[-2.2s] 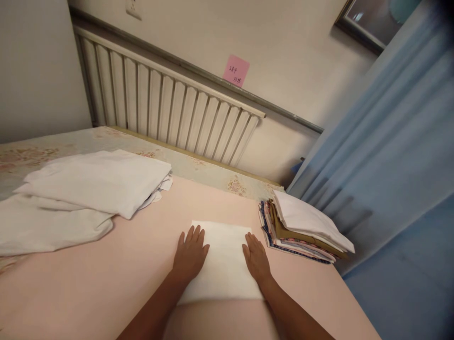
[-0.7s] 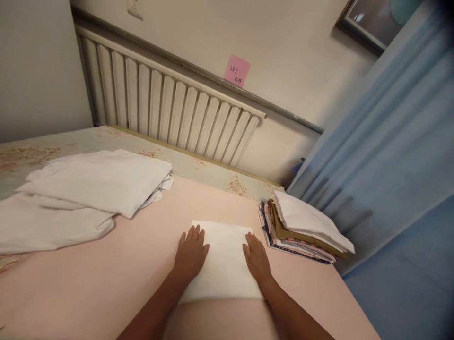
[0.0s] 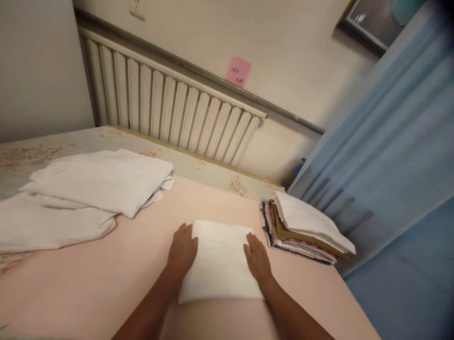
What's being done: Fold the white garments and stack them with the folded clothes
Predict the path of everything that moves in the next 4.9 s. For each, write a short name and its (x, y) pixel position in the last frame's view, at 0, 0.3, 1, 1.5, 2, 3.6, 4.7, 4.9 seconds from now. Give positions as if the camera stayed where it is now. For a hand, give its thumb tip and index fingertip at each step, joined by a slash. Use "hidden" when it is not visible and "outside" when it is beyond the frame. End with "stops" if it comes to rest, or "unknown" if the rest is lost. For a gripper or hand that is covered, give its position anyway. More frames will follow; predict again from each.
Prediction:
folded white cloth: (221, 261) (221, 261) (222, 260) (226, 261) (225, 260) (314, 214) (313, 217) (312, 218)
left hand: (192, 237)/(192, 228) (190, 236)/(189, 233) (195, 239)/(191, 249) (203, 261)/(202, 256) (209, 263)/(206, 249) (308, 206)/(302, 196) (301, 213)/(296, 205) (295, 208)/(290, 198)
right hand: (246, 246)/(246, 236) (246, 246)/(246, 235) (254, 248)/(256, 239) unknown

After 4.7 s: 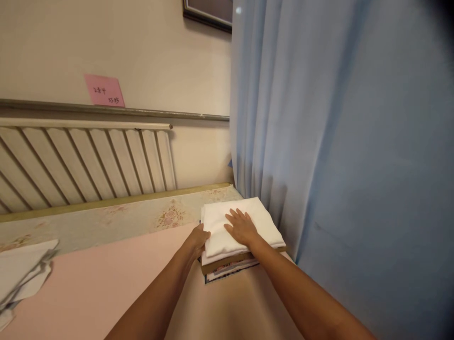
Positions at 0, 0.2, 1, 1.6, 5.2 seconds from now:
right hand: (225, 223)/(226, 214) (226, 225)/(226, 216) (232, 228)/(228, 216) (237, 227)/(236, 216) outside

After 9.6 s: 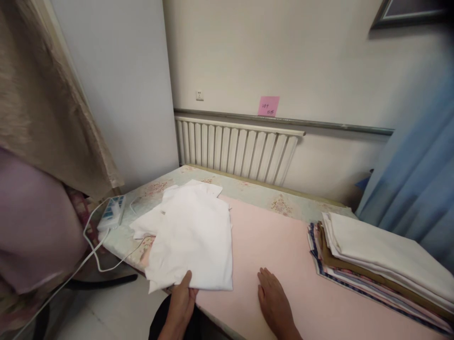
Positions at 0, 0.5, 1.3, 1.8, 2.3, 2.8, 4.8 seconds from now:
white garment: (194, 243) (193, 242) (194, 242) (194, 242) (193, 242) (196, 251) (238, 251)
left hand: (191, 271)/(188, 262) (191, 271)/(187, 262) (191, 271)/(188, 263) (192, 271)/(188, 263) (192, 271)/(189, 263) (201, 276)/(198, 269) (264, 237)/(262, 226)
right hand: (261, 287)/(257, 274) (261, 286)/(257, 274) (261, 286)/(257, 274) (261, 286)/(258, 273) (261, 286)/(257, 274) (236, 300)/(230, 277) (300, 270)/(298, 266)

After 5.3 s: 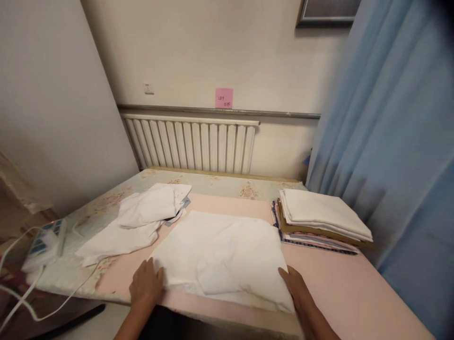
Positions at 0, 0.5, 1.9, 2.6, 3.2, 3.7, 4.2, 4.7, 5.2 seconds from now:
left hand: (159, 267)/(152, 260) (149, 273)/(149, 267) (138, 289)/(134, 289) (138, 277)/(137, 281) (138, 284)/(136, 285) (143, 277)/(140, 279) (136, 280)/(138, 279) (136, 294)/(147, 277) (150, 273)/(147, 280)
right hand: (278, 269)/(276, 269) (284, 272)/(283, 276) (287, 275)/(287, 278) stops

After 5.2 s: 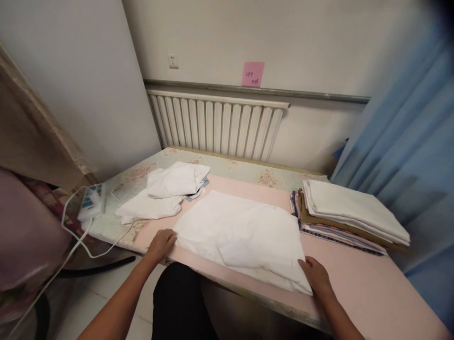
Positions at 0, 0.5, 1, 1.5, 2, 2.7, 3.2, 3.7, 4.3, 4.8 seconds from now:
white garment: (239, 234) (239, 234) (239, 233) (237, 234) (236, 234) (224, 231) (224, 228) stops
left hand: (175, 236)/(173, 242) (190, 241)/(194, 232) (207, 239)/(206, 228) (203, 231)/(196, 221) (187, 221)/(178, 224) (174, 221)/(169, 225) (199, 231)/(198, 223) stops
right hand: (300, 259)/(300, 263) (300, 259)/(299, 262) (300, 257)/(299, 261) (292, 240)/(293, 244) (291, 241)/(291, 242) (277, 236)/(278, 236) (284, 245)/(283, 243) (276, 262)/(274, 247) (293, 279)/(284, 257) (294, 281)/(284, 258)

